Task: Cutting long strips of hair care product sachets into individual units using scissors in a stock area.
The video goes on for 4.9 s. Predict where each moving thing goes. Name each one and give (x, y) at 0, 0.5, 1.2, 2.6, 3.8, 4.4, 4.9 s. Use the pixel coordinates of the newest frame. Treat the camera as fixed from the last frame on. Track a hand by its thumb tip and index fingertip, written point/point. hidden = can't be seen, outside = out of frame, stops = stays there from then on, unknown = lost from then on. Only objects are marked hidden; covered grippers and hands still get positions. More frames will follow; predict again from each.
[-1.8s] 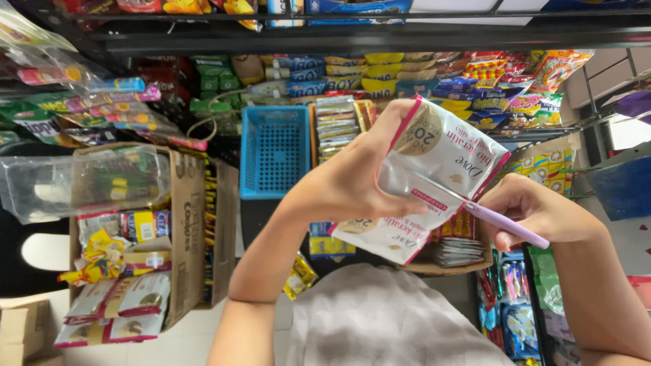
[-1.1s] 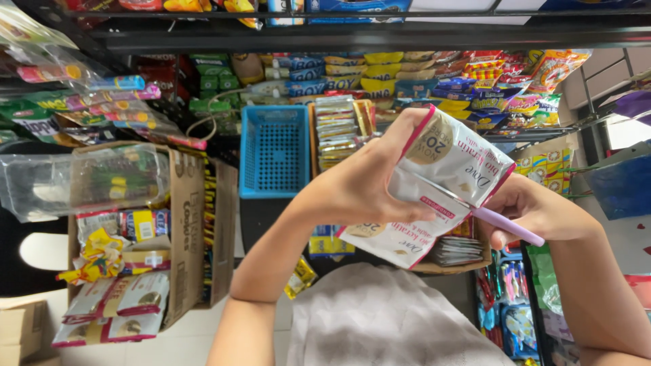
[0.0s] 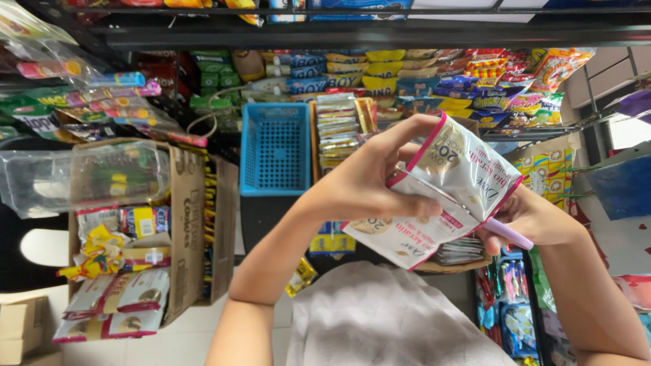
purple-handled scissors: (482, 221) (488, 219) (459, 208) (470, 123) (442, 155) (363, 143) (336, 152)
long strip of white Dove sachets: (399, 237) (404, 235) (404, 236) (284, 281) (333, 246) stops
single white Dove sachet: (460, 173) (459, 192) (462, 187) (428, 133) (414, 175) (342, 175) (330, 174)
left hand: (433, 215)/(452, 129) (439, 213)/(464, 165) (429, 215)/(459, 169) (215, 218)/(214, 205) (366, 204)/(353, 185) (333, 173)/(332, 166) (320, 173)/(320, 171)
right hand: (489, 239)/(470, 216) (497, 247)/(472, 221) (480, 240)/(454, 206) (437, 147)/(441, 142) (427, 181)/(430, 173) (352, 168)/(355, 160) (339, 164)/(347, 155)

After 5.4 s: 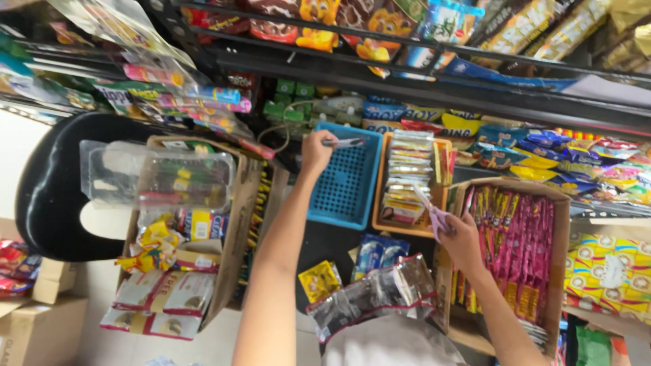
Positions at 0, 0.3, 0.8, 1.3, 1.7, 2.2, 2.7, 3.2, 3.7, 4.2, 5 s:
purple-handled scissors: (433, 211) (436, 206) (429, 205) (426, 203) (438, 204) (414, 280) (532, 238) (592, 219) (625, 225) (547, 295) (577, 338)
long strip of white Dove sachets: (374, 295) (374, 295) (374, 295) (374, 295) (374, 295) (393, 298) (438, 284) (449, 270) (458, 243) (398, 269) (410, 301)
single white Dove sachet: (344, 143) (344, 129) (344, 126) (342, 128) (339, 141) stops
single white Dove sachet: hidden hidden hidden hidden hidden hidden hidden hidden (511, 236) (462, 218) (570, 281)
left hand: (331, 144)/(335, 140) (332, 121)/(332, 122) (330, 115)/(333, 114) (324, 119)/(329, 110) (380, 239)/(378, 232) (421, 309)/(420, 297) (383, 332)/(388, 316) (422, 285)/(421, 238) (479, 252)/(483, 245) (442, 240)/(458, 219) (504, 342)/(584, 267)
right hand: (433, 227)/(441, 217) (432, 218)/(437, 207) (431, 220)/(434, 212) (428, 218)/(435, 213) (431, 217)/(438, 216) (414, 299)/(414, 278) (500, 260)/(517, 251) (548, 262)/(565, 250) (582, 263)/(564, 245) (574, 339)/(533, 312) outside

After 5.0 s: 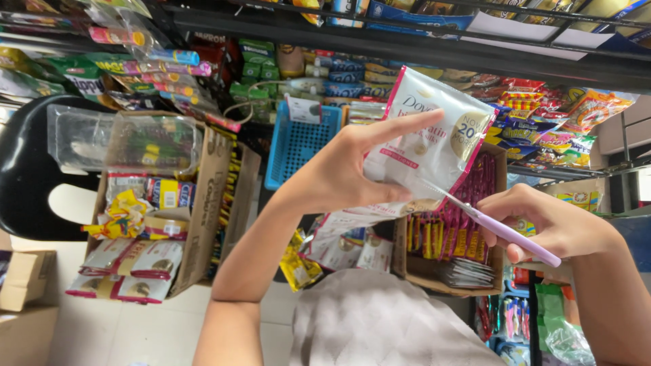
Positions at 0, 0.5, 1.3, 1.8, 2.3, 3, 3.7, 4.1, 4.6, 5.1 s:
purple-handled scissors: (478, 216) (483, 220) (482, 220) (479, 221) (475, 221) (469, 226) (466, 230) (455, 227) (516, 150) (349, 146)
long strip of white Dove sachets: (356, 222) (358, 224) (356, 225) (360, 229) (365, 233) (370, 238) (378, 243) (379, 246) (351, 246) (342, 239)
single white Dove sachet: (437, 132) (442, 135) (447, 137) (454, 143) (466, 151) (466, 162) (470, 175) (471, 180) (418, 185) (362, 146)
left hand: (404, 202)/(440, 112) (405, 204)/(446, 113) (407, 213)/(445, 124) (411, 216)/(451, 131) (418, 220)/(464, 138) (423, 229)/(467, 155) (438, 236)/(471, 168) (436, 240)/(466, 172) (402, 225)/(424, 185) (338, 214)/(320, 185)
right hand: (511, 264)/(501, 245) (518, 267)/(504, 251) (509, 260)/(522, 243) (500, 261)/(515, 249) (496, 256)/(476, 236) (486, 258)/(474, 249) (485, 254)/(471, 232) (470, 262)/(445, 221) (477, 198)/(469, 169) (369, 151)/(366, 141)

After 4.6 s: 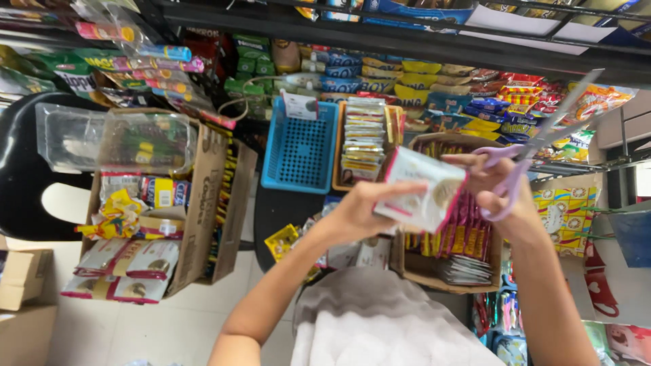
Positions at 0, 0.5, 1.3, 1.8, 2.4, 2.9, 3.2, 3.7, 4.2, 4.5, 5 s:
purple-handled scissors: (524, 155) (349, 144) (294, 104) (301, 94) (411, 188) (493, 158) (444, 201) (420, 195) (517, 215) (521, 238) (515, 234)
long strip of white Dove sachets: (351, 249) (340, 238) (329, 229) (333, 227) (354, 224) (382, 214) (396, 197) (397, 229) (398, 221) (402, 238) (415, 248)
single white Dove sachet: (422, 190) (361, 144) (294, 104) (294, 101) (303, 116) stops
single white Dove sachet: hidden hidden hidden hidden hidden (401, 141) (429, 132) (440, 132) (441, 100) (464, 110) (496, 126)
left hand: (404, 227)/(427, 188) (337, 214)/(319, 184) (310, 212)/(297, 198) (313, 210)/(306, 203) (370, 194)/(352, 164) (395, 177)/(401, 153) (432, 191)/(436, 151) (447, 185)/(455, 167) (427, 176)/(416, 110) (439, 215)/(440, 109) (456, 236)/(472, 135)
right hand: (483, 203)/(474, 173) (369, 149)/(367, 139) (308, 110)/(307, 99) (316, 101)/(314, 92) (381, 192)/(380, 183) (478, 184)/(456, 186) (438, 241)/(434, 241) (418, 198)/(421, 193) (508, 266)/(497, 244) (553, 291)/(530, 269) (534, 288)/(535, 267)

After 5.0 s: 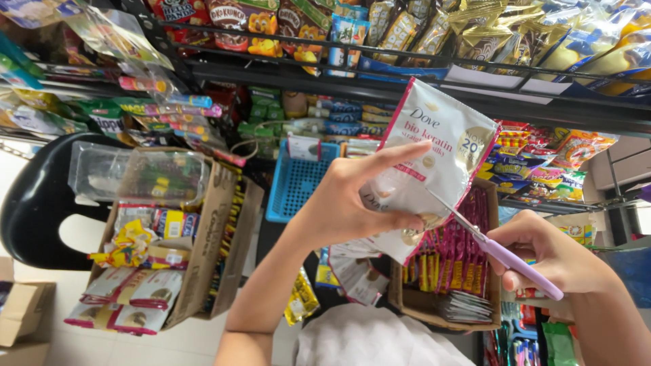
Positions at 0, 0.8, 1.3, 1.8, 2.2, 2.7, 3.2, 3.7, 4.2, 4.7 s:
purple-handled scissors: (486, 243) (483, 243) (477, 245) (474, 249) (472, 250) (473, 255) (481, 261) (467, 258) (438, 245) (435, 183)
long strip of white Dove sachets: (387, 239) (384, 250) (386, 254) (388, 262) (392, 263) (398, 264) (401, 268) (404, 267) (396, 269) (362, 276)
single white Dove sachet: (439, 140) (448, 150) (453, 157) (458, 172) (457, 172) (464, 192) (465, 209) (466, 216) (459, 230) (399, 235)
left hand: (420, 230)/(422, 147) (421, 238)/(428, 157) (424, 243)/(433, 164) (425, 253)/(443, 179) (428, 251)/(438, 171) (431, 240)/(446, 202) (438, 248)/(453, 213) (436, 250)/(451, 217) (428, 252)/(444, 220) (374, 254)/(394, 242)
right hand: (503, 288)/(508, 274) (499, 286)/(512, 277) (492, 284)/(511, 278) (489, 285)/(511, 279) (481, 287)/(502, 278) (482, 284)/(464, 243) (486, 282)/(465, 229) (468, 271)/(454, 229) (449, 264)/(437, 233) (410, 222)/(415, 210)

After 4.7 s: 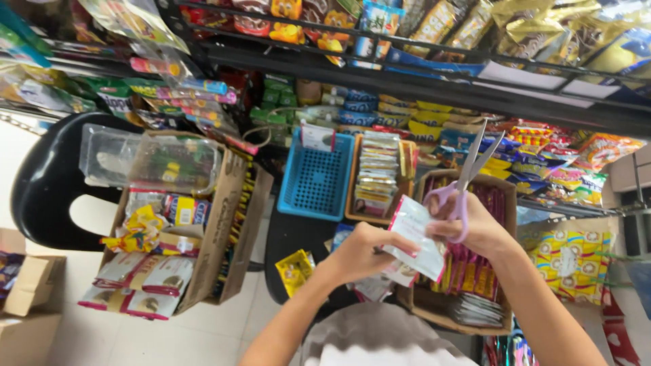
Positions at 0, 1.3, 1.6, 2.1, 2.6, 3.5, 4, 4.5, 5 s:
purple-handled scissors: (461, 188) (303, 145) (303, 146) (342, 154) (429, 244) (490, 264) (529, 290) (531, 288) (526, 285)
long strip of white Dove sachets: (378, 280) (342, 254) (346, 255) (353, 265) (389, 276) (416, 232) (440, 248) (453, 258) (461, 261)
single white Dove sachet: (417, 239) (310, 139) (310, 140) (322, 149) stops
left hand: (392, 258)/(414, 248) (328, 243)/(325, 229) (331, 246)/(327, 232) (338, 245)/(336, 242) (404, 250)/(397, 227) (425, 225)/(428, 180) (450, 250)/(458, 191) (463, 271)/(481, 214) (465, 278)/(489, 219)
right hand: (431, 226)/(436, 214) (318, 143)/(314, 136) (318, 143)/(315, 138) (340, 164)/(339, 158) (415, 251)/(418, 250) (497, 316)/(480, 297) (540, 343)/(552, 328) (560, 342)/(531, 319) (550, 324)/(528, 292)

